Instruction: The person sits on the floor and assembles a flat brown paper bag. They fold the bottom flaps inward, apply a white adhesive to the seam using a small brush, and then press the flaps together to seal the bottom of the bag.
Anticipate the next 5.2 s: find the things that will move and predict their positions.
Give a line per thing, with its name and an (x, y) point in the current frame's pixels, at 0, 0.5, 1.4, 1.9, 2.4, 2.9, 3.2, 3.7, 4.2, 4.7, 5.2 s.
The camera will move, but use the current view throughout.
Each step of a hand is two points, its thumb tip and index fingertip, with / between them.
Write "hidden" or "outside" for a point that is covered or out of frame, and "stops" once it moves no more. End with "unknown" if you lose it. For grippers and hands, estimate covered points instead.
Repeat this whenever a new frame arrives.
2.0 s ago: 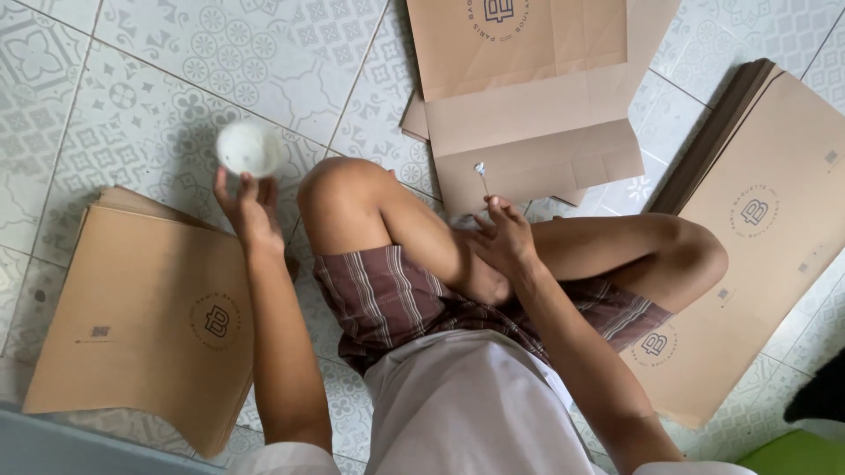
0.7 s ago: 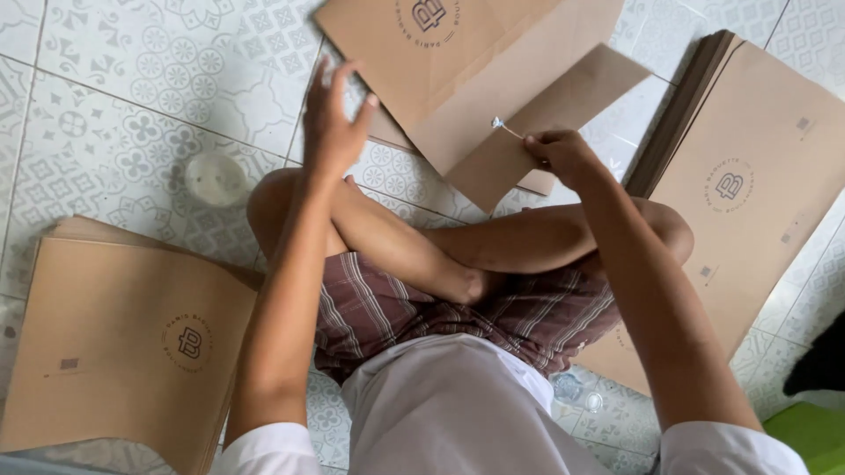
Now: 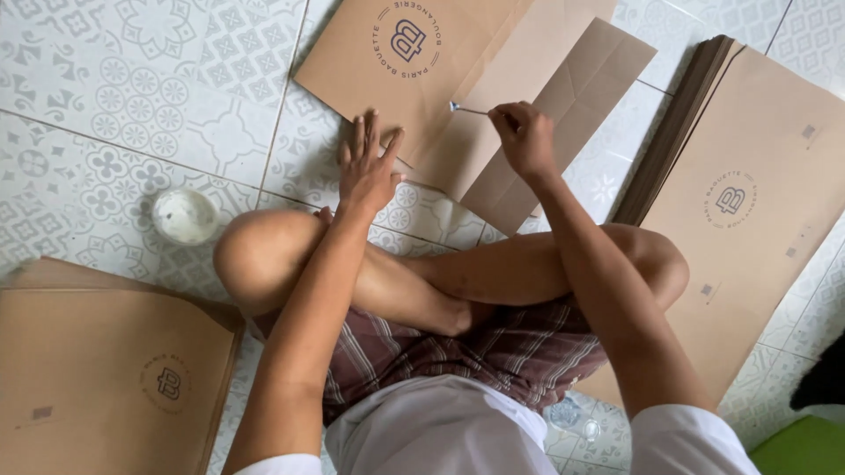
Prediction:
small glue brush: (474, 112) (462, 122) (437, 149) (438, 150) (456, 128) (430, 162) (429, 161) (432, 155) (428, 159) (427, 161) (454, 129)
right hand: (493, 110)/(495, 112) (479, 122)/(478, 123) (457, 149)/(457, 159) (456, 153)/(457, 161) (475, 135)/(476, 148) (444, 163)/(456, 175) (444, 161)/(458, 176) (449, 156)/(451, 164) (443, 164)/(441, 162) (442, 166)/(440, 164) (470, 136)/(467, 137)

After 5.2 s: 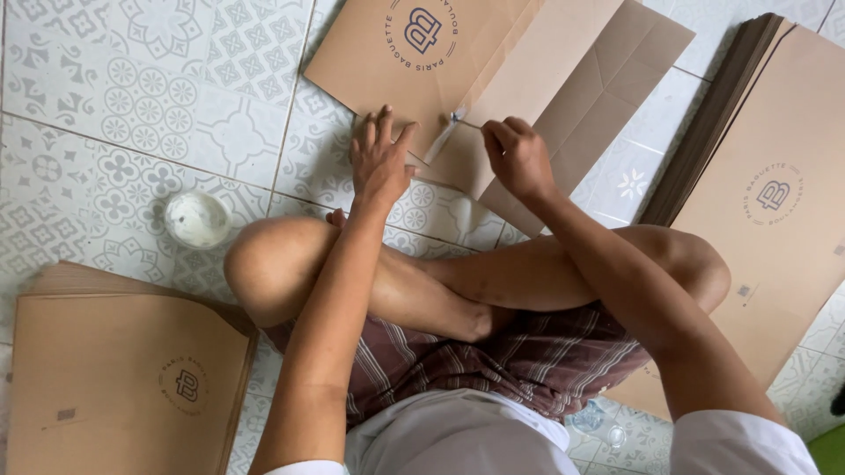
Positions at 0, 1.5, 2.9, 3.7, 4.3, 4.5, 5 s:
small glue brush: (473, 125) (496, 86) (523, 48) (515, 62) (476, 114) (533, 37) (522, 44)
right hand: (490, 133)/(486, 134) (511, 95)/(517, 103) (533, 51)/(540, 64) (532, 62)/(536, 75) (495, 108)/(507, 122) (543, 45)/(549, 61) (543, 40)/(551, 67)

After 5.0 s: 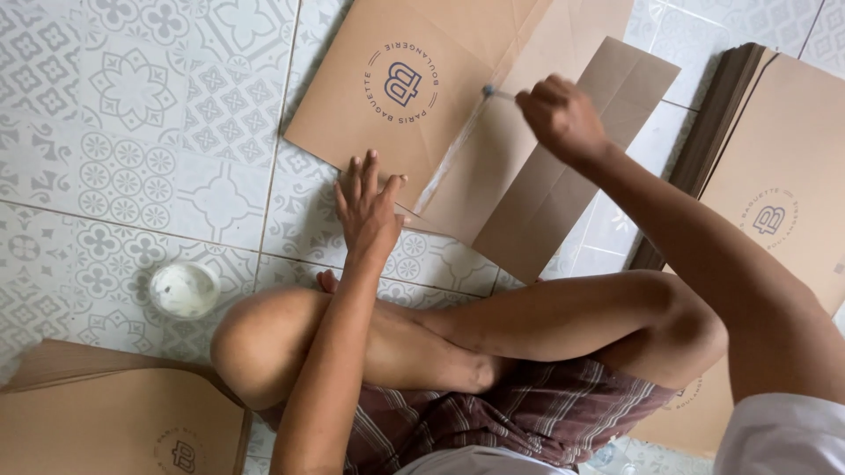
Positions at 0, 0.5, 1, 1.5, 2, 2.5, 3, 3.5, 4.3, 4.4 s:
small glue brush: (506, 95) (479, 140) (446, 197) (506, 101) (539, 50) (546, 33) (522, 75) (520, 75) (535, 43) (522, 66)
right hand: (527, 90)/(537, 116) (501, 139)/(515, 148) (460, 201)/(458, 200) (519, 108)/(522, 117) (561, 52)/(560, 66) (562, 37)/(561, 45) (543, 76)/(537, 84) (540, 77)/(536, 81) (558, 38)/(554, 53) (545, 57)/(542, 72)

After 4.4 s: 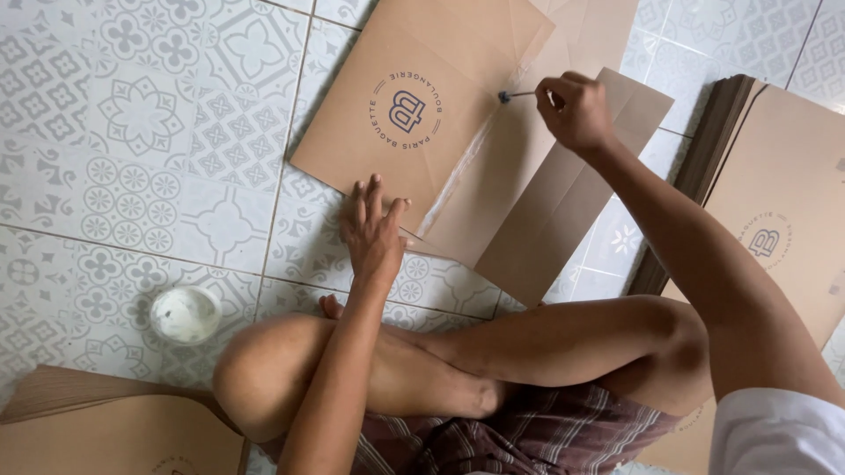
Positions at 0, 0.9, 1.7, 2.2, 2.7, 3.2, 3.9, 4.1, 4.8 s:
small glue brush: (523, 94) (280, 199) (151, 317) (173, 304) (151, 344) (177, 321) (177, 321) (176, 322) (154, 340)
left hand: (405, 246)/(407, 210) (415, 195)/(415, 189) (432, 186)/(431, 167) (434, 179)/(431, 170) (434, 192)/(433, 181) (419, 200)/(422, 186) (402, 231)/(407, 206) (401, 235)/(406, 209) (416, 214)/(420, 197)
right hand: (545, 86)/(543, 100) (297, 187)/(297, 185) (150, 303)/(170, 306) (173, 287)/(186, 287) (148, 330)/(183, 336) (177, 307)/(188, 306) (183, 306)/(193, 313) (180, 306)/(192, 314) (168, 329)/(158, 327)

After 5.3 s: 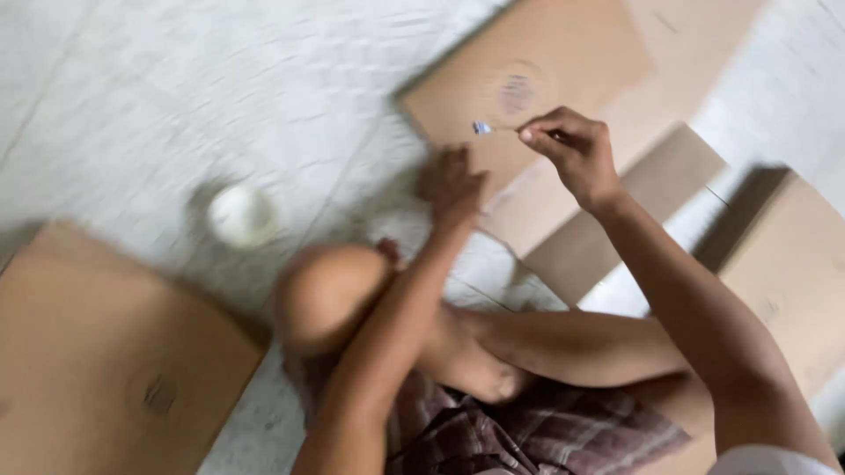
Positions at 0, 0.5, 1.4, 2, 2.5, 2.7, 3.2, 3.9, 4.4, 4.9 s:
small glue brush: (503, 129) (662, 93) (641, 90) (652, 82) (648, 77) (657, 73) (661, 74) (667, 70) stops
left hand: (488, 173)/(475, 157) (464, 218)/(478, 180) stops
right hand: (518, 135)/(523, 130) (675, 101)/(672, 106) (655, 95)/(655, 101) (663, 95)/(661, 100) (667, 88)/(664, 100) (670, 87)/(670, 100) (675, 85)/(673, 95) (680, 84)/(690, 91) (686, 79)/(701, 94) (687, 79)/(691, 90)

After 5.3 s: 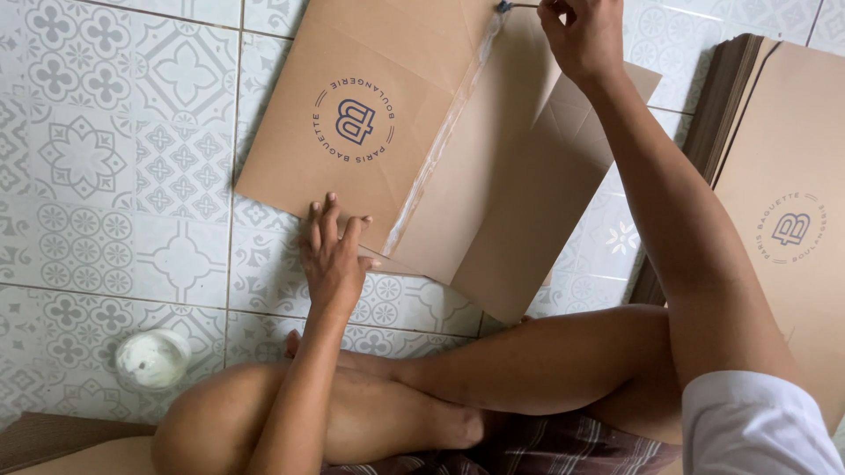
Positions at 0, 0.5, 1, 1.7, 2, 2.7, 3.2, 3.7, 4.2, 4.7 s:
small glue brush: (526, 5) (505, 57) (507, 40) (509, 42) (522, 22) (474, 93) (470, 121) (464, 124) (469, 117) (539, 0)
right hand: (553, 7)/(564, 19) (532, 66)/(523, 67) (531, 49)/(524, 48) (533, 50)/(526, 50) (545, 33)/(542, 41) (498, 95)/(494, 104) (489, 122)/(486, 119) (480, 126)/(478, 128) (490, 115)/(488, 118) (555, 8)/(550, 13)

